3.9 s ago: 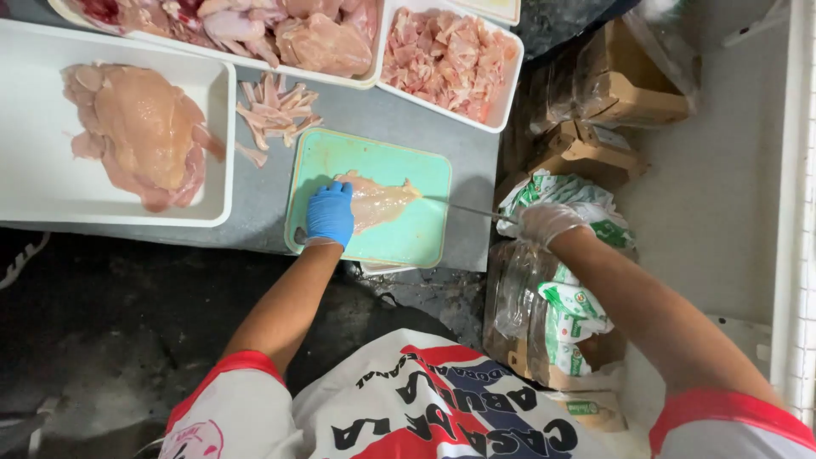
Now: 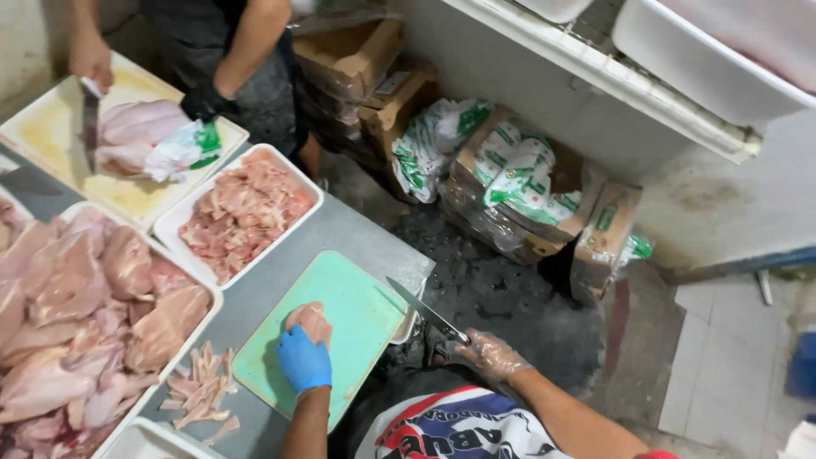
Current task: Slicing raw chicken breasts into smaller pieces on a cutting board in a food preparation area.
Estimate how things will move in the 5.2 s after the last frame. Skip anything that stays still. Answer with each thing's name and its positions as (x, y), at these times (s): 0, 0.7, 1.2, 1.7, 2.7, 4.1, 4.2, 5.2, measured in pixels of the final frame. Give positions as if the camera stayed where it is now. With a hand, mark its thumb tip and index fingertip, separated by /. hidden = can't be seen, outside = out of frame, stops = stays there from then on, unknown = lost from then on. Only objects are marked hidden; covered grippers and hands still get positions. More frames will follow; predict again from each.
large kitchen knife: (436, 319) (449, 318) (456, 333) (405, 341) (332, 355) (401, 317) (398, 315) (396, 333)
raw chicken breast: (307, 329) (316, 343) (315, 343) (323, 345) (285, 350) stops
left hand: (320, 343)/(300, 328) (322, 362)/(316, 342) (328, 359)/(327, 344) (337, 357)/(330, 366) (264, 401)/(273, 393) (368, 322)/(359, 310) (371, 304)/(355, 283) (372, 304)/(358, 281)
right hand: (455, 349)/(463, 343) (473, 342)/(483, 341) (477, 358)/(484, 361) (430, 374)/(439, 364) (357, 379)/(377, 370) (414, 343)/(415, 348) (413, 341)/(414, 348) (414, 350)/(415, 358)

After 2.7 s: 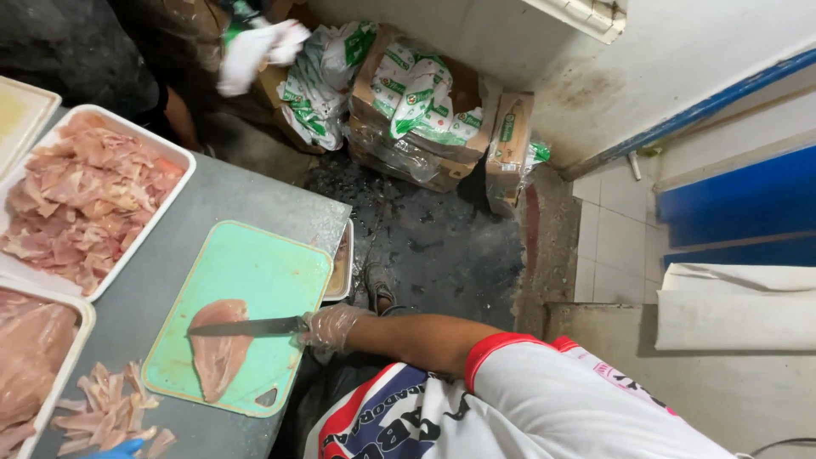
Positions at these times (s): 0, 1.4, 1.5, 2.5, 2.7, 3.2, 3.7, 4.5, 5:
large kitchen knife: (261, 328) (329, 268) (325, 267) (327, 285) (332, 287) (348, 299) (328, 280) (343, 294) (352, 303)
small chicken tenderloin: hidden (276, 254) (278, 247) (283, 251) (284, 252) (281, 253) (280, 270) stops
left hand: (193, 399)/(202, 387) (293, 283)/(280, 273) (292, 263)/(267, 246) (293, 263)/(270, 243) (292, 265)/(270, 244) (284, 263)/(268, 260) (276, 276)/(262, 275) (270, 282)/(258, 280) (266, 284)/(259, 284)
right hand: (296, 343)/(317, 328) (349, 289)/(352, 295) (347, 287)/(351, 295) (350, 297)/(354, 304) (356, 299)/(361, 308) (373, 315)/(385, 320) (354, 294)/(364, 304) (371, 307)/(382, 314) (385, 310)/(395, 315)

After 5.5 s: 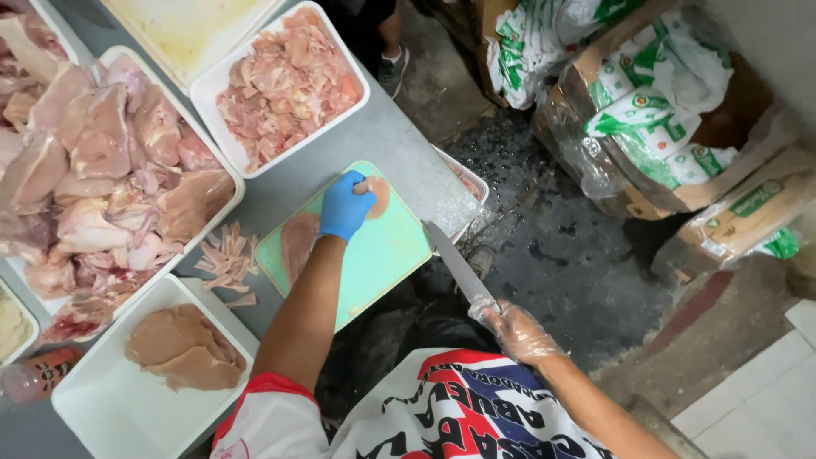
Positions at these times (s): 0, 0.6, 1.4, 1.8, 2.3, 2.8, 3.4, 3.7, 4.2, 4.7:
large kitchen knife: (463, 273) (459, 278) (354, 227) (408, 262) (435, 282) (442, 287) (411, 300) (387, 270) (378, 277) (364, 285)
raw chicken breast: (298, 245) (298, 245) (298, 245) (298, 245) (307, 241) (361, 272) (358, 275) (357, 270) stops
small chicken tenderloin: (375, 196) (364, 193) (361, 206) (354, 202) stops
left hand: (374, 194)/(368, 191) (372, 208)/(360, 200) (359, 217)/(358, 214) (320, 174)/(322, 169) (322, 225)/(293, 202) (394, 267)/(381, 229) (379, 288)/(379, 256) (378, 287)/(379, 256) (379, 285)/(381, 254) (382, 286)/(386, 256)
right hand: (485, 309)/(489, 316) (470, 315)/(476, 319) (360, 245)/(388, 249) (430, 274)/(447, 284) (451, 315)/(459, 316) (442, 345)/(445, 335) (422, 330)/(427, 337) (400, 300)/(407, 306) (384, 295)/(399, 301) (379, 303)/(391, 308)

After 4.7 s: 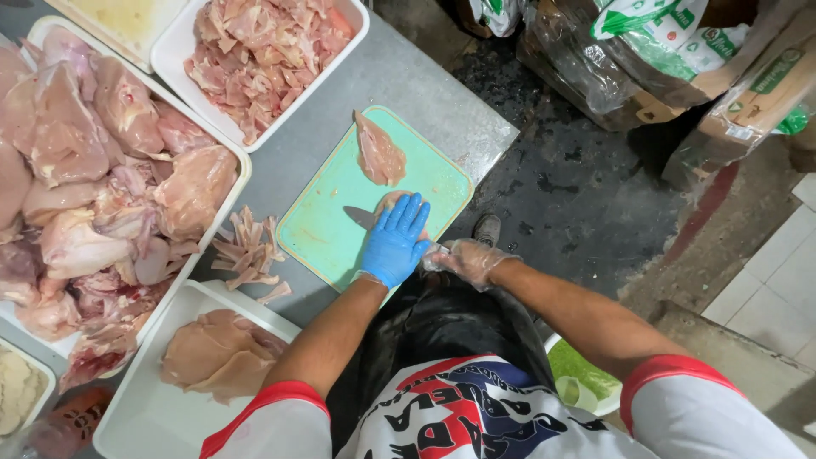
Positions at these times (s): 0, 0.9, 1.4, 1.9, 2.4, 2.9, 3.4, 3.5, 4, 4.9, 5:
large kitchen knife: (411, 242) (440, 322) (472, 268) (464, 250) (439, 223) (432, 231) (429, 244) (432, 249) (429, 262) (429, 312) (434, 324)
raw chicken breast: (396, 224) (398, 247) (400, 260) (408, 237) (401, 229) (400, 227) (403, 229) (405, 228) (407, 230) (414, 240) (409, 237)
thin chicken slice: hidden hidden (390, 211) (379, 156) stops
left hand: (429, 240)/(428, 205) (398, 215)/(419, 197) (386, 228)/(392, 217) (411, 224)/(402, 196) (424, 247)/(418, 210) (424, 248)/(422, 213) (424, 246)/(424, 212) (426, 247)/(426, 212) (429, 247)/(429, 213) (427, 246)/(423, 210) (421, 240)/(415, 214)
right hand: (434, 256)/(444, 261) (479, 339)/(489, 334) (497, 301)/(498, 308) (485, 281)/(485, 287) (463, 249)/(466, 257) (452, 249)/(461, 257) (443, 256)/(453, 263) (448, 261)/(459, 268) (445, 276)/(457, 283) (459, 330)/(476, 336) (465, 337)/(484, 339)

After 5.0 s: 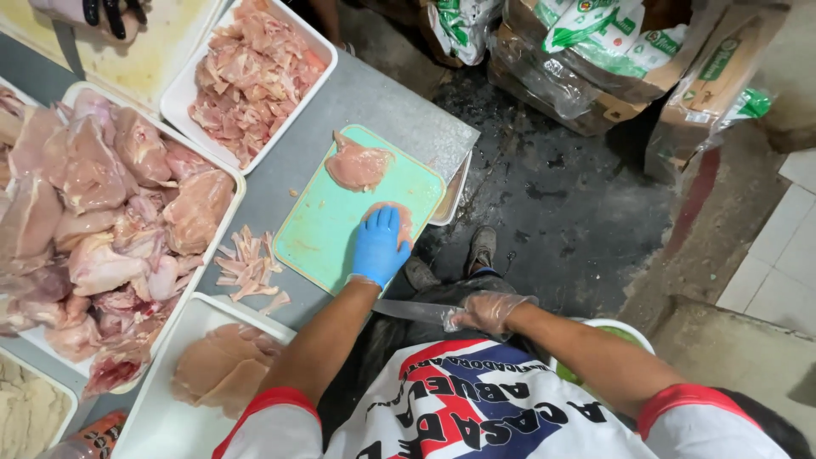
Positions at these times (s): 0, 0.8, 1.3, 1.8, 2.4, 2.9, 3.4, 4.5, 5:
large kitchen knife: (422, 312) (394, 282) (424, 247) (435, 240) (415, 234) (413, 245) (419, 267) (417, 303) (417, 307)
raw chicken breast: (386, 228) (377, 249) (377, 249) (387, 231) (387, 230) (386, 229) (390, 231) (392, 238) (404, 237)
thin chicken slice: hidden (327, 242) (351, 177) (351, 161) stops
left hand: (405, 239)/(397, 216) (314, 242)/(306, 220) (326, 189)/(312, 161) (410, 251)/(401, 218) (408, 250)/(404, 218) (405, 251)/(403, 219) (408, 253)/(407, 220) (407, 253)/(403, 219) (393, 240)/(399, 219)
right hand: (451, 320)/(472, 324) (413, 297)/(431, 304) (447, 275)/(457, 280) (454, 266)/(465, 275) (428, 249)/(437, 260) (418, 257)/(430, 266) (436, 278)/(449, 288) (434, 319)/(448, 332) (438, 321)/(446, 327)

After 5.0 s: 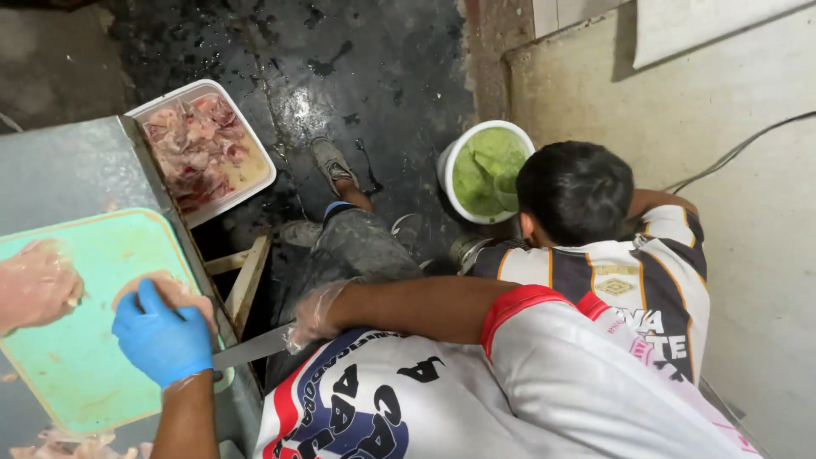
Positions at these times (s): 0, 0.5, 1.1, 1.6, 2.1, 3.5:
large kitchen knife: (259, 347) (269, 346) (191, 321) (206, 346) (230, 332) (165, 89)
raw chicken breast: (166, 310) (203, 301) (193, 285) (193, 285) (193, 285) hidden
thin chicken slice: (32, 287) (32, 287) (32, 287) (32, 287) (32, 287) (38, 248)
thin chicken slice: hidden (154, 343) (150, 365) (144, 376) outside hidden
left hand: (173, 310)/(151, 288) (130, 355)/(121, 354) (92, 366)/(83, 372) (91, 380)/(81, 388) outside (25, 241)/(8, 267)
right hand: (287, 343)/(311, 323) (304, 337)/(327, 323) (231, 330)/(261, 308) (240, 352)/(272, 324) (269, 331)/(293, 303) (206, 91)/(242, 60)

